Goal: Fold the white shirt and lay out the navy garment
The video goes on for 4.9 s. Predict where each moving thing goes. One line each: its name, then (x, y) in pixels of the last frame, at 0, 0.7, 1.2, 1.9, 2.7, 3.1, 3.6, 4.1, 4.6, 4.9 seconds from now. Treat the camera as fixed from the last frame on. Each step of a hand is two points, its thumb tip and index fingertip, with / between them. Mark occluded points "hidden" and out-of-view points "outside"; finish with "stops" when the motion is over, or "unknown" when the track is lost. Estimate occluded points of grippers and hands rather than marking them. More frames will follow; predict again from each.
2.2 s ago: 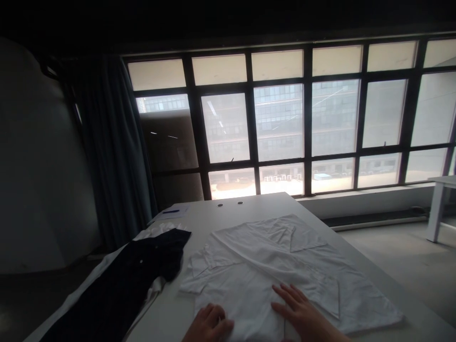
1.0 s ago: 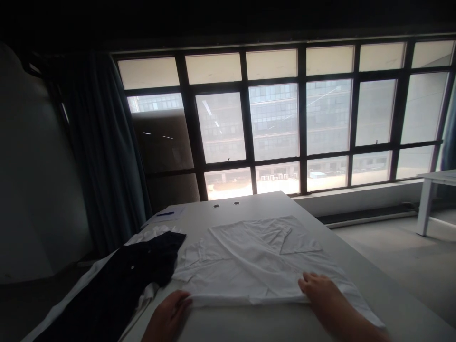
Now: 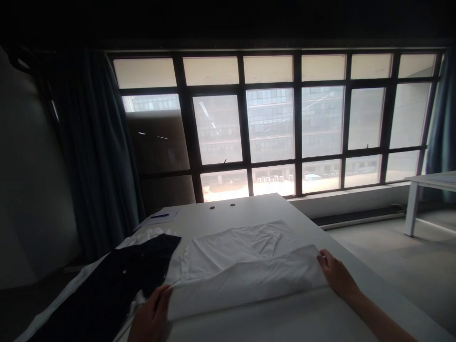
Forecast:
left hand: (170, 291)/(172, 290) (176, 291)/(173, 289) (173, 293)/(172, 288) (173, 293)/(171, 294) (170, 293)/(169, 293) (172, 293)/(173, 290) (196, 312)/(201, 289) (196, 315)/(201, 291) (199, 315)/(206, 294) (201, 313)/(205, 292)
right hand: (319, 256)/(317, 259) (323, 266)/(324, 269) (321, 264)/(325, 271) (321, 263)/(324, 270) (324, 265)/(324, 267) (323, 266)/(323, 266) (328, 268)/(325, 268) (325, 263)/(322, 262) stops

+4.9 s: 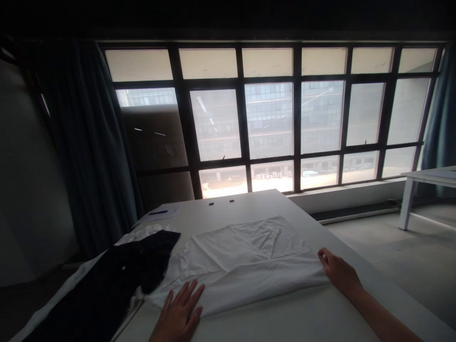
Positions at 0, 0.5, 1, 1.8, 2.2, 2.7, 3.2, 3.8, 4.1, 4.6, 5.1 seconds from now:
left hand: (201, 308)/(205, 287) (202, 309)/(202, 286) (200, 309)/(201, 285) (202, 291)/(204, 275) (252, 291)/(252, 267) (260, 294)/(256, 269) (267, 299)/(264, 273) (264, 295)/(260, 272) (259, 293)/(254, 269) (248, 288)/(241, 265) (226, 293)/(224, 269)
right hand: (321, 256)/(320, 259) (323, 258)/(321, 258) (325, 257)/(324, 257) (327, 261)/(323, 260) (327, 260)/(323, 262) (281, 288)/(269, 267) (275, 297)/(267, 271) (288, 276)/(288, 259) unknown

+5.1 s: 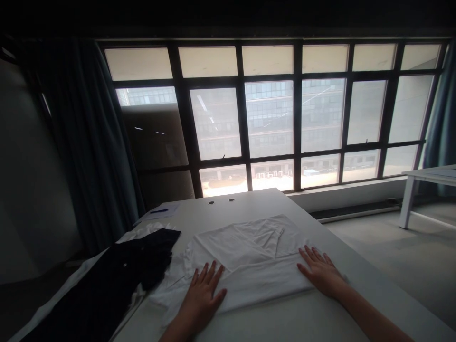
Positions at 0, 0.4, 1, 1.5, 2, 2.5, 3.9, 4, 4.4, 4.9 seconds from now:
white shirt: (248, 266) (248, 266) (248, 266) (248, 266) (248, 266) (248, 266) (253, 293) (253, 298) (253, 299) (255, 307)

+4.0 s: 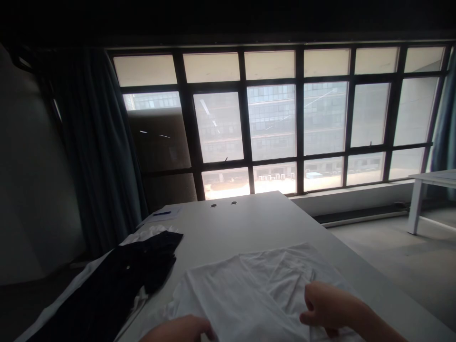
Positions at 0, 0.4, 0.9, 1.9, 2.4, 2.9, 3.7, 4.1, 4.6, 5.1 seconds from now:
white shirt: (256, 304) (256, 305) (258, 314) (259, 305) stops
right hand: (306, 311)/(318, 321) (301, 275)/(300, 263) unknown

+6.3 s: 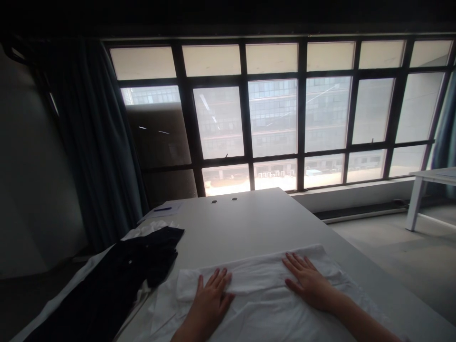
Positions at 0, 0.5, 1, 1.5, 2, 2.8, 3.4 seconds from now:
white shirt: (263, 300) (263, 300) (284, 304) (286, 306) (287, 305) (284, 307) (278, 308)
left hand: (232, 294)/(232, 277) (200, 284)/(193, 268) (221, 290)/(219, 273) (197, 274)/(196, 284) (219, 283)/(222, 277) (234, 292)/(234, 297) (239, 309)/(236, 279)
right hand: (287, 281)/(282, 260) (308, 263)/(309, 249) (335, 259)/(333, 260) (289, 276)/(288, 260) unknown

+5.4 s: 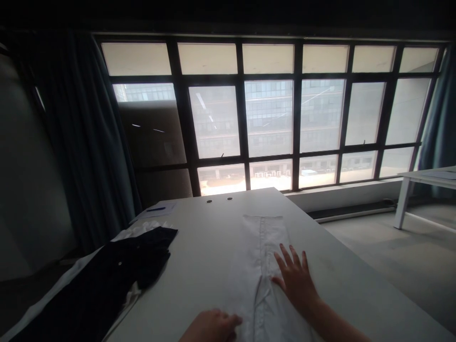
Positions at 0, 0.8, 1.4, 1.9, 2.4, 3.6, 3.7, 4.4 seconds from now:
white shirt: (264, 285) (247, 281) (240, 274) (240, 275) (240, 273) (241, 284) stops
right hand: (277, 277)/(273, 256) (278, 276)/(273, 276) (271, 319)/(269, 313) (264, 335)/(265, 327) (264, 330)/(262, 316) (291, 334)/(299, 339) (282, 310)/(286, 318) (273, 275)/(274, 276)

